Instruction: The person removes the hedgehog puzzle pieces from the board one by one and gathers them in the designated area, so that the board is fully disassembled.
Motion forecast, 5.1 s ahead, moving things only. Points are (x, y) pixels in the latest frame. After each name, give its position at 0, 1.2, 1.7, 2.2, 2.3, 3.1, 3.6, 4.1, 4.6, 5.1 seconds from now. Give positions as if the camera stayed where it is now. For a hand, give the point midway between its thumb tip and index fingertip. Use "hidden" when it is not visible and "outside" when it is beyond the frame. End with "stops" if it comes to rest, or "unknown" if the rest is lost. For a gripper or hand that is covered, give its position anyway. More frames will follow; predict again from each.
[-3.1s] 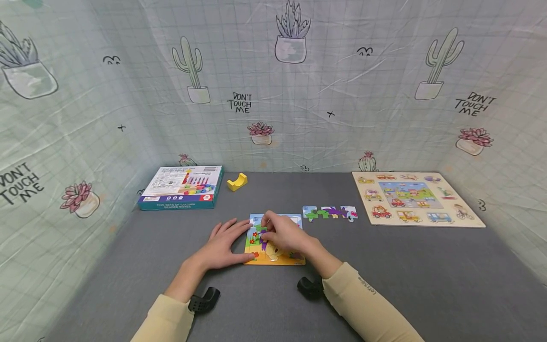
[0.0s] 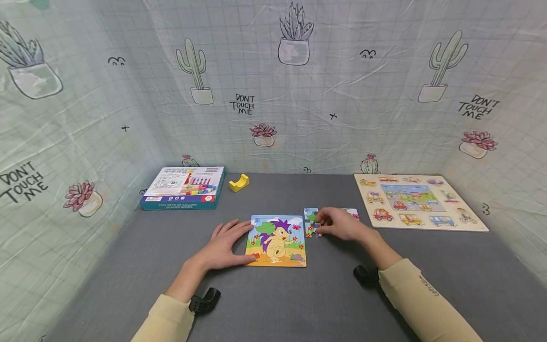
right hand: (316, 228) (316, 231) (313, 218) (296, 218) (292, 220) (273, 233) (272, 238) (272, 237) (273, 231) (271, 229)

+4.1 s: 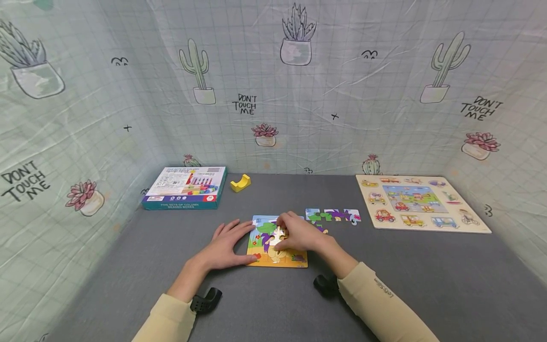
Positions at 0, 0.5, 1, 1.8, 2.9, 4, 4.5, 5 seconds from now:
puzzle piece with beige hedgehog body: (278, 237) (279, 234) (279, 231) (297, 226) (329, 227) (339, 230) stops
right hand: (273, 237) (274, 231) (273, 229) (297, 216) (328, 216) (336, 225) (333, 228) (333, 232)

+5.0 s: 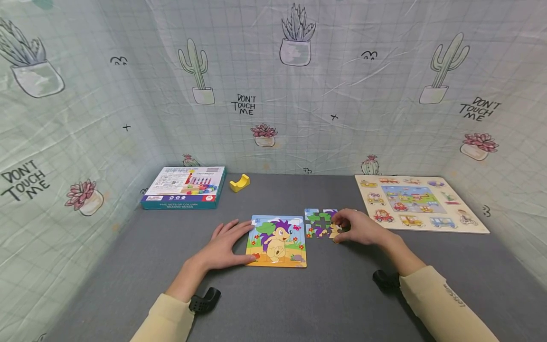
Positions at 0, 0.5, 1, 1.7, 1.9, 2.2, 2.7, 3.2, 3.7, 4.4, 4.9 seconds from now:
right hand: (332, 232) (332, 232) (330, 228) (305, 225) (296, 227) (290, 231) (286, 239) (286, 239) (286, 240) (287, 238) (289, 235)

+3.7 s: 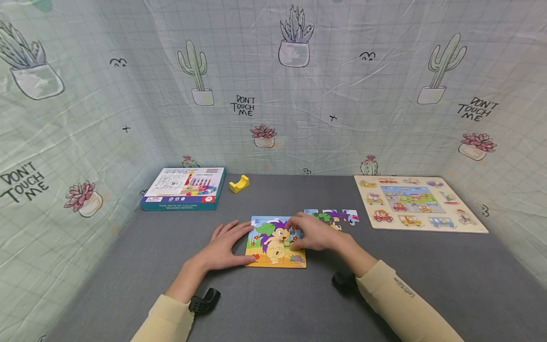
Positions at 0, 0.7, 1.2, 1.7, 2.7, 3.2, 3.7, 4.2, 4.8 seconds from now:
puzzle piece with hedgehog paw and flower: (295, 237) (295, 236) (294, 235) (304, 229) (346, 230) (354, 230) stops
right hand: (286, 240) (287, 238) (289, 235) (302, 230) (342, 228) (351, 227) (354, 228) stops

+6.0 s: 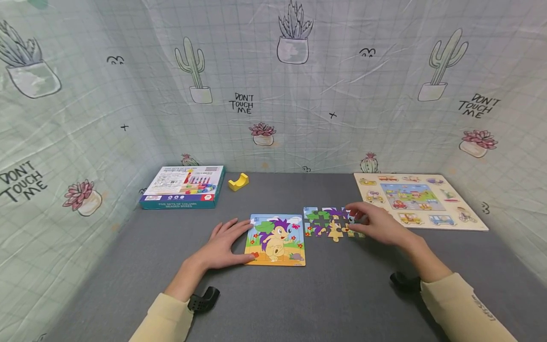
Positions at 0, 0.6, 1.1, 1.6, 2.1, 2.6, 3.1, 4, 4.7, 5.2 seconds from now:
right hand: (345, 220) (314, 210) (292, 211) (277, 218) (262, 229) (257, 242) (255, 248) (253, 250) (253, 247) (254, 240)

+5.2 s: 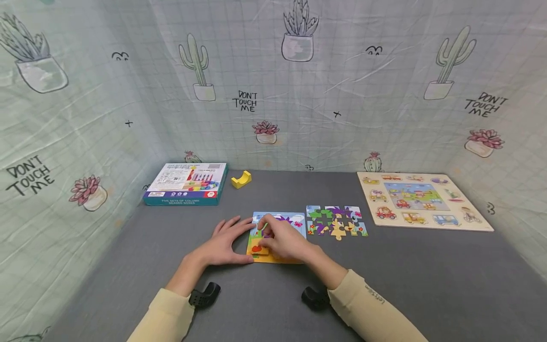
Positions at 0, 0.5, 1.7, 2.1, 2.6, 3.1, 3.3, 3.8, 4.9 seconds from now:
orange corner puzzle piece with red apples: (258, 247) (272, 240) (317, 244) (318, 246) stops
right hand: (257, 238) (269, 230) (314, 235) (316, 236) (314, 241) stops

